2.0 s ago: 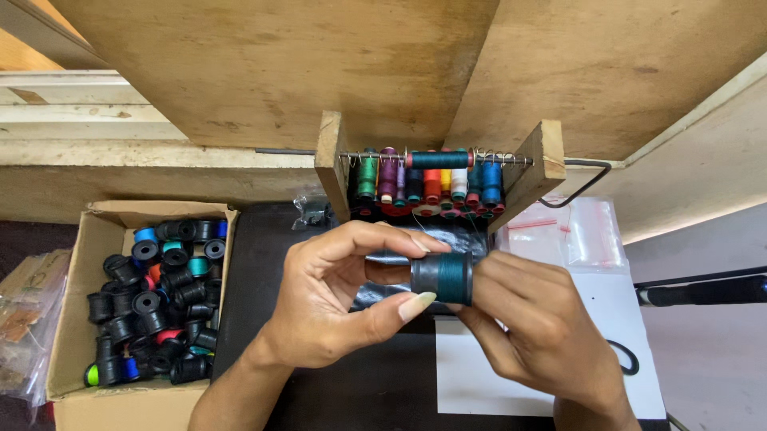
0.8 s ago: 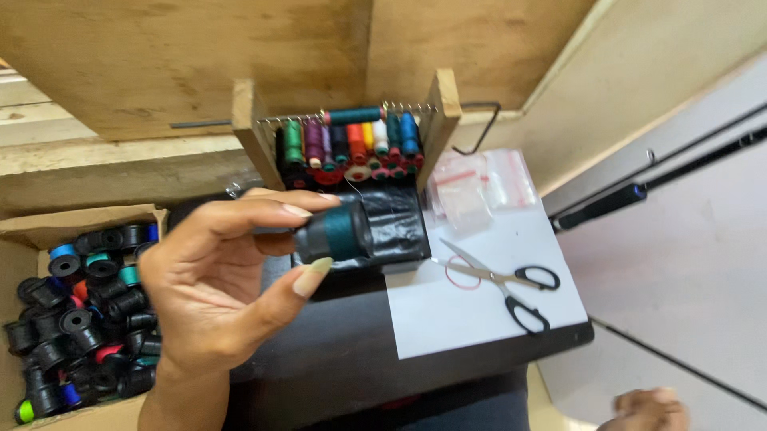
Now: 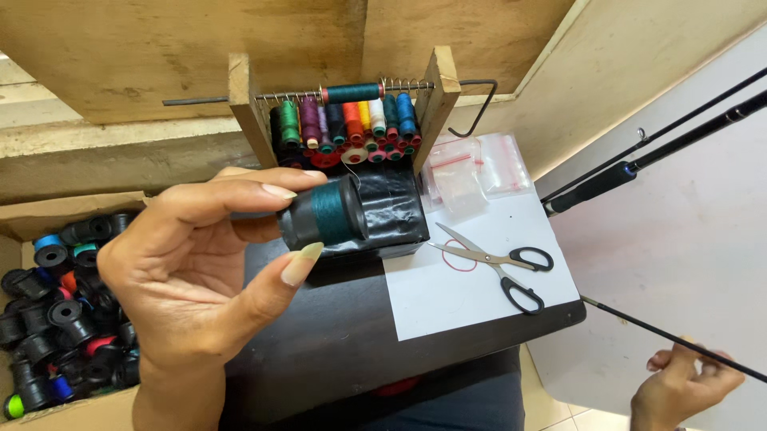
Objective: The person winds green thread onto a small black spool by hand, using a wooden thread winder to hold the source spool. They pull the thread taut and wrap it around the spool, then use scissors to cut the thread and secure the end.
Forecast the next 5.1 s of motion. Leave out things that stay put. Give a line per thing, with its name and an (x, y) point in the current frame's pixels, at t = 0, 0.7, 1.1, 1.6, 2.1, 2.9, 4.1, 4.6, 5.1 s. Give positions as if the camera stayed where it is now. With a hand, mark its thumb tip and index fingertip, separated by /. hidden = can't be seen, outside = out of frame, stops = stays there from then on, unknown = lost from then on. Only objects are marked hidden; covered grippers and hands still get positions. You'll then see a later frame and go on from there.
small black spool with dark green thread: (322, 214) (318, 216) (322, 221) (362, 217) (378, 217) (440, 255) (385, 301) (398, 326) (424, 365)
thin black fishing rod section: (676, 339) (676, 341) (674, 331) (654, 269) (636, 232) (610, 242) stops
left hand: (306, 257)/(278, 200) (300, 257)/(267, 198) (307, 259)/(278, 200) (347, 254)/(329, 202) (367, 253)/(356, 202) (419, 284)/(422, 236) (376, 323)/(367, 290) (388, 346)/(377, 313) (411, 392)/(405, 352)
right hand: (682, 344)/(707, 350) (673, 308)/(677, 313) (644, 318)/(645, 299) (654, 254)/(629, 267) (641, 210)/(622, 219) (555, 314)/(506, 212) (421, 347)/(413, 335) (429, 405)/(423, 398) (457, 428)/(451, 419)

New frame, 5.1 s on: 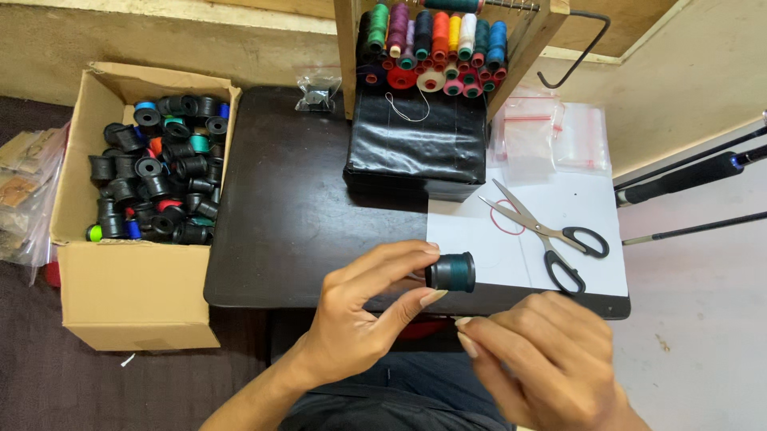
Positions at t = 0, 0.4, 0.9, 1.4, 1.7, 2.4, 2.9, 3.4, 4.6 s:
small black spool with dark green thread: (451, 273) (459, 290) (468, 292) (467, 292) (466, 282) (454, 255) (469, 288) (472, 290) (466, 268)
left hand: (431, 294)/(435, 256) (436, 308)/(442, 276) (433, 314)/(446, 285) (434, 313)/(447, 285) (436, 305)/(442, 274) (426, 279)/(434, 248) (442, 311)/(451, 281) (444, 311)/(453, 281) (438, 293)/(442, 261)
right hand: (468, 334)/(465, 325) (485, 271)/(484, 271) (476, 241)/(474, 243) (470, 235)/(465, 242) (457, 268)/(446, 254) (462, 306)/(459, 307) (496, 285)/(490, 285) (497, 280)/(492, 284) (456, 284)/(454, 291)

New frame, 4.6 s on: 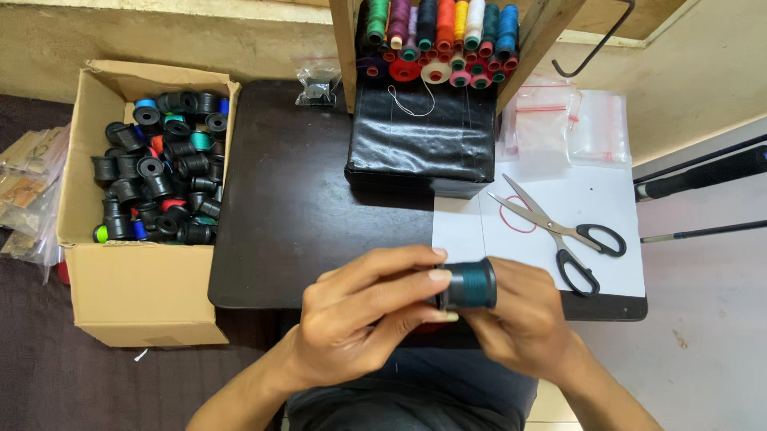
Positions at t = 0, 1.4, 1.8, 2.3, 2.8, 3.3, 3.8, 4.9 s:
small black spool with dark green thread: (466, 285) (450, 273) (464, 298) (476, 317) (472, 317) (445, 263) (466, 292) (481, 330)
left hand: (436, 310)/(440, 278) (428, 297)/(427, 259) (438, 319)/(445, 285) (438, 337)/(454, 306) (436, 339)/(445, 302) (420, 292)/(413, 250) (439, 313)/(448, 282) (449, 346)/(458, 329)
right hand: (459, 293)/(456, 300) (497, 343)/(498, 352) (498, 306)/(503, 308) (492, 258)/(495, 267) (472, 256)/(464, 266) (444, 312)/(442, 309) (477, 353)/(479, 345) (482, 275)/(472, 284)

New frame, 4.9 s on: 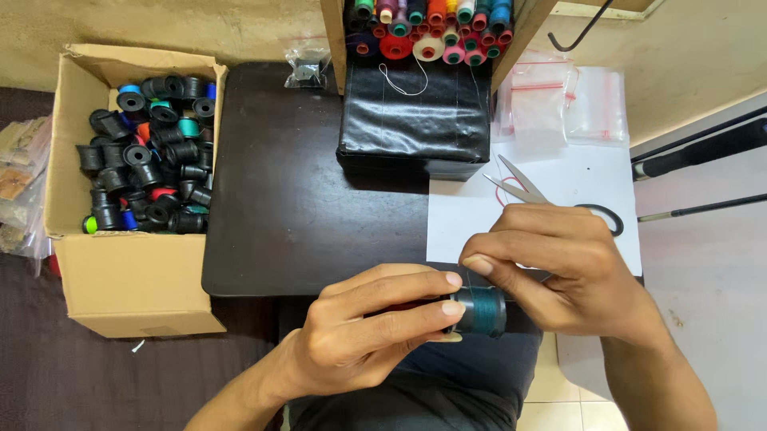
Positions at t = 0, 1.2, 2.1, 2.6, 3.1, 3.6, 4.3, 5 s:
small black spool with dark green thread: (477, 310) (448, 257) (460, 286) (470, 305) (460, 296) (444, 252) (456, 282) (471, 304)
left hand: (445, 327)/(453, 309) (420, 280)/(422, 250) (432, 307)/(442, 280) (433, 320)/(447, 298) (428, 317)/(433, 285) (419, 274)/(419, 247) (429, 302)/(435, 279) (432, 325)/(445, 295)
right hand: (477, 254)/(468, 264) (442, 326)/(438, 309) (483, 304)/(481, 296) (489, 257)/(481, 261) (458, 252)/(447, 257) (437, 309)/(433, 301) (482, 310)/(486, 303) (478, 230)/(477, 239)

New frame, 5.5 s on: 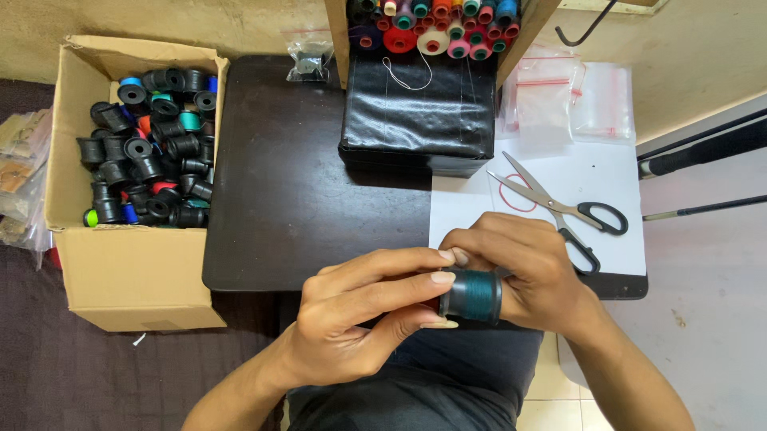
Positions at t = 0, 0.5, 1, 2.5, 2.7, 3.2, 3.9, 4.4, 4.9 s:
small black spool with dark green thread: (471, 296) (475, 304) (477, 306) (464, 302) (466, 310) (461, 274) (451, 152) (459, 164) (458, 152)
left hand: (437, 314)/(444, 282) (441, 318)/(451, 286) (443, 320)/(454, 293) (437, 318)/(444, 295) (438, 325)/(445, 305) (431, 291)/(435, 267) (426, 172)/(434, 143) (436, 176)/(444, 151) (436, 162)/(447, 139)
right hand: (449, 260)/(447, 253) (461, 242)/(453, 248) (479, 226)/(471, 238) (493, 299)/(490, 293) (489, 276)/(485, 275) (448, 227)/(443, 231) (455, 212)/(447, 207) (474, 144)/(469, 148) (460, 110)/(446, 117)

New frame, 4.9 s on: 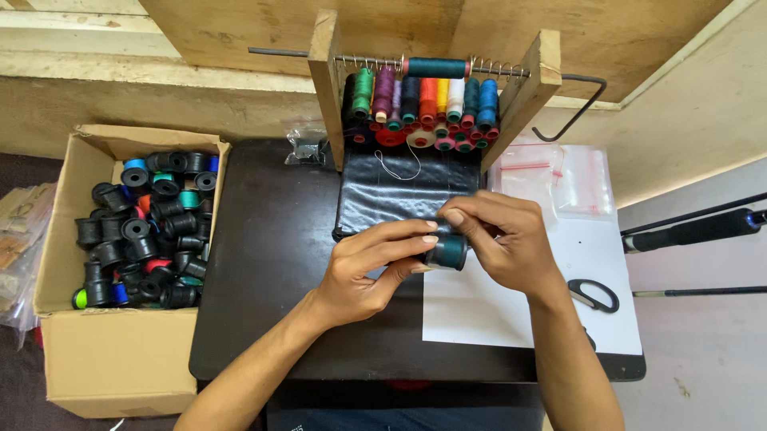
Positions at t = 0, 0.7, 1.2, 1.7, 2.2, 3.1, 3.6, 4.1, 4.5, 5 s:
small black spool with dark green thread: (446, 250) (426, 235) (420, 231) (420, 231) (429, 242) (435, 262) (434, 268) (417, 260) stops
left hand: (426, 258)/(435, 239) (410, 248)/(411, 221) (404, 244)/(404, 218) (401, 249)/(404, 222) (409, 256)/(416, 231) (414, 271)/(425, 250) (413, 279)/(421, 255) (400, 271)/(413, 236) (398, 269)/(413, 236) (405, 268)/(418, 237)
right hand: (447, 208)/(434, 213) (436, 234)/(438, 259) (420, 248)/(423, 265) (418, 263)/(421, 268) (434, 261)/(437, 261) (444, 244)/(441, 242) (443, 232)/(438, 236) (425, 239)/(417, 246) (426, 242)/(417, 247) (519, 173)/(518, 161)

